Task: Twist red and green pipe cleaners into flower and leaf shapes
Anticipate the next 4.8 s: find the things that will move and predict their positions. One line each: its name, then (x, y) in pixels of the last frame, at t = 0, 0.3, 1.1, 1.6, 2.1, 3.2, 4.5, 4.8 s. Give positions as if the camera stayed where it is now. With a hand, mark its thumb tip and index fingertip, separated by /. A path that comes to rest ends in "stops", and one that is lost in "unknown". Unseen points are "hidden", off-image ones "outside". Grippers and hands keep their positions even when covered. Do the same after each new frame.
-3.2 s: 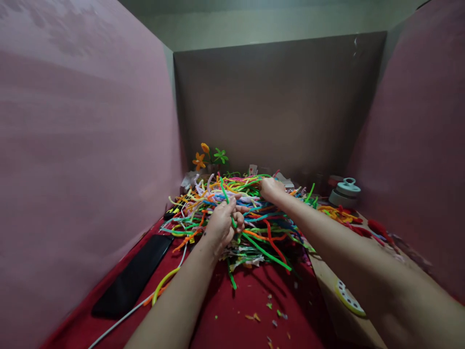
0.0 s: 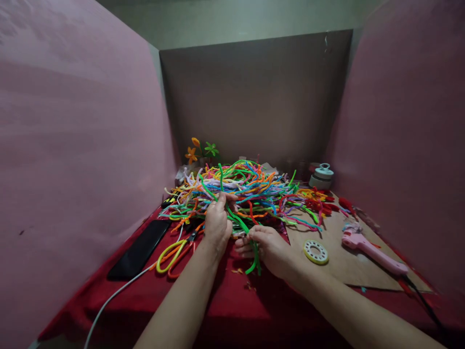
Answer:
bunch of green pipe cleaners: (234, 216) (231, 222) (222, 212) (234, 201) (238, 201) (245, 207) (264, 218) (263, 217)
left hand: (225, 191)/(230, 198) (212, 186)/(218, 197) (193, 163)/(201, 175) (225, 180)/(230, 177) (232, 201)/(235, 192) (241, 199)/(243, 196) (266, 221)/(264, 213) (266, 222)/(263, 224)
right hand: (247, 236)/(250, 238) (242, 232)/(247, 237) (244, 241)/(242, 250) (260, 222)/(257, 229) (261, 221)/(257, 225) (259, 228)/(250, 233) (265, 217)/(268, 220) (267, 216)/(269, 218)

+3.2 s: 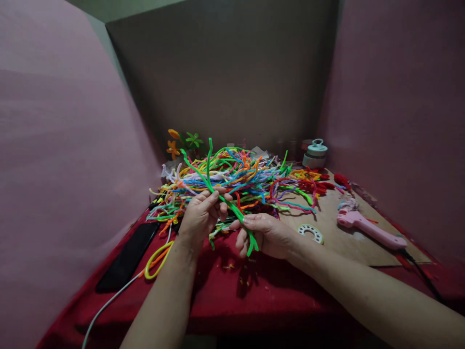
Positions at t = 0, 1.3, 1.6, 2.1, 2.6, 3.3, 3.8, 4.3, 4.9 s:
bunch of green pipe cleaners: (227, 203) (249, 212) (248, 210) (254, 202) (263, 201) (263, 202) (262, 201) (261, 203) (254, 202)
left hand: (221, 194)/(225, 190) (250, 216)/(250, 206) (252, 215)/(249, 218) (250, 213)/(249, 221) (255, 220)/(256, 227) (260, 214)/(257, 217) (259, 215)/(258, 217) (256, 213)/(256, 218) (251, 208)/(250, 209)
right hand: (243, 224)/(234, 230) (249, 210)/(254, 213) (251, 209)/(256, 210) (251, 206)/(252, 208) (256, 202)/(259, 205) (259, 199)/(262, 203) (260, 198)/(261, 203) (258, 197)/(258, 205) (257, 203)/(253, 200)

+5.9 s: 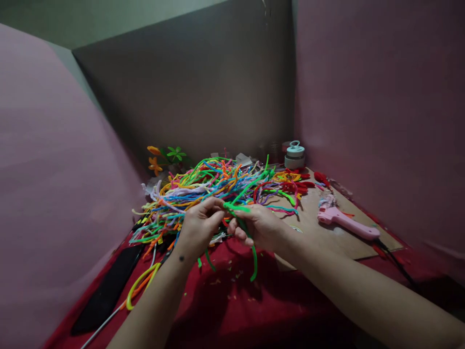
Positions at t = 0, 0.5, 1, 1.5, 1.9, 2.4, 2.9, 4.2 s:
bunch of green pipe cleaners: (230, 207) (231, 213) (229, 216) (226, 218) (225, 215) (221, 212) (226, 218) (217, 212)
left hand: (226, 213)/(227, 213) (227, 221)/(227, 219) (223, 213)/(229, 206) (225, 222)/(225, 218) (223, 217)/(224, 213) (215, 212)/(220, 210) (223, 224)/(226, 217) (220, 212)/(215, 213)
right hand: (234, 213)/(233, 222) (232, 223)/(229, 225) (233, 224)/(230, 224) (230, 229)/(225, 232) (230, 217)/(225, 227) (231, 230)/(224, 232) (231, 227)/(228, 236) (228, 230)/(219, 231)

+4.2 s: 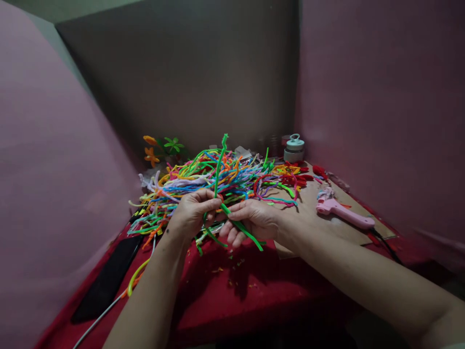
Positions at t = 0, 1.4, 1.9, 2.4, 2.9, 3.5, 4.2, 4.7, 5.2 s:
bunch of green pipe cleaners: (219, 203) (211, 202) (205, 202) (215, 203) (216, 215) (232, 212) (259, 230) (240, 216) (213, 221)
left hand: (223, 202)/(217, 204) (211, 199)/(207, 200) (205, 201)/(202, 203) (218, 206)/(214, 208) (220, 208)/(212, 215) (239, 208)/(231, 216) (185, 193)/(179, 195) (238, 225)/(235, 246) (189, 182)/(193, 192)
right hand: (230, 220)/(222, 221) (223, 222)/(221, 227) (224, 236)/(219, 238) (217, 214)/(225, 219) (227, 223)/(234, 230) (232, 219)/(244, 231) (258, 229)/(273, 236) (237, 216)/(249, 231) (222, 231)/(234, 243)

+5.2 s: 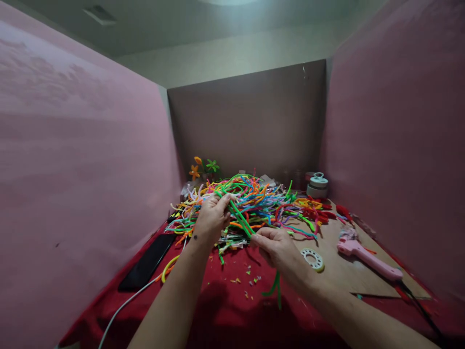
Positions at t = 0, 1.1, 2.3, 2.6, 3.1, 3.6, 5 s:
bunch of green pipe cleaners: (247, 228) (247, 215) (241, 214) (239, 215) (241, 212) (245, 215) (249, 216)
left hand: (235, 195)/(235, 203) (244, 213)/(247, 209) (240, 204)/(237, 208) (239, 204)/(235, 208) (241, 205)/(241, 210) (249, 211)/(243, 212) (250, 212)/(244, 214)
right hand: (252, 237)/(260, 250) (251, 223)/(250, 225) (250, 237)/(251, 243) (246, 248)/(246, 253) (274, 220)/(273, 228) (244, 216)/(247, 219) (250, 221)/(251, 222)

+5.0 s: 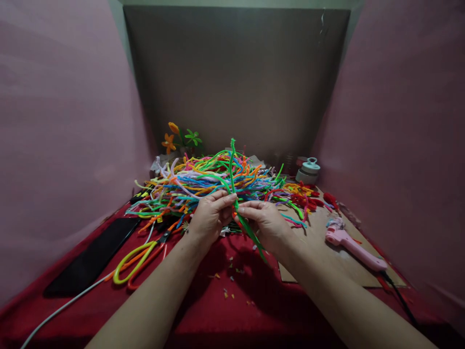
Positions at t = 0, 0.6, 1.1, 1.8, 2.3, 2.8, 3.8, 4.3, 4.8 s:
bunch of green pipe cleaners: (236, 204) (237, 202) (239, 203) (243, 202) (244, 208) (242, 217) (241, 230) (245, 244) (244, 232)
left hand: (238, 198)/(230, 200) (241, 198)/(233, 200) (240, 198)/(231, 208) (237, 204)/(244, 199) (237, 214)/(240, 220) (239, 219)/(241, 221) (240, 230)/(232, 246) (249, 240)/(244, 254) (228, 247)/(239, 233)
right hand: (237, 210)/(238, 210) (240, 208)/(240, 209) (244, 205)/(245, 206) (248, 208)/(250, 210) (244, 221)/(245, 221) (244, 220)/(248, 221) (248, 231)/(248, 238) (258, 246)/(251, 258) (247, 234)/(250, 236)

